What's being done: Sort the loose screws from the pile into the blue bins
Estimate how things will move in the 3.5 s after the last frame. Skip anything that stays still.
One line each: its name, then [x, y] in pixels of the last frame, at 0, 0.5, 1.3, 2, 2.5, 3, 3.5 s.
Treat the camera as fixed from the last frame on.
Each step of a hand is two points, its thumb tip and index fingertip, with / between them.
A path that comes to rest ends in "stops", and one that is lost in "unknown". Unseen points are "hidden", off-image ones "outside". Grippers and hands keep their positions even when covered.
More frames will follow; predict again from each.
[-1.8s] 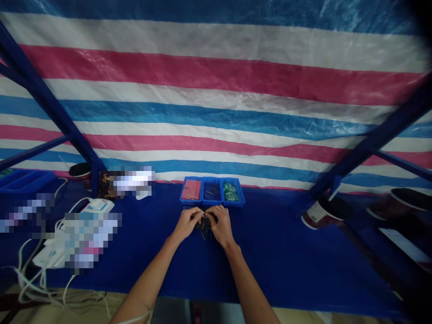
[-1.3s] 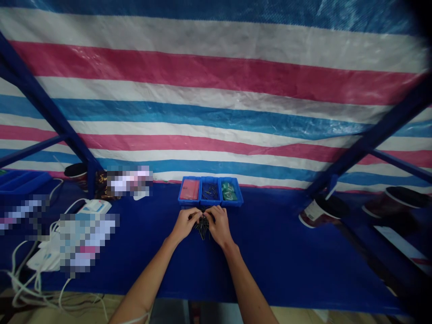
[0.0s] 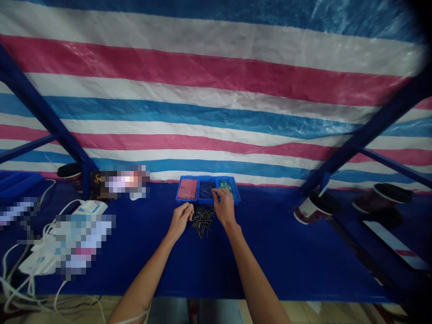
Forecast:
right hand: [214, 192]/[210, 191] [221, 219]/[219, 217] [213, 222]/[214, 220] [212, 224]/[214, 222] [207, 225]/[212, 223] [211, 221]/[213, 221] [212, 219]/[211, 222]

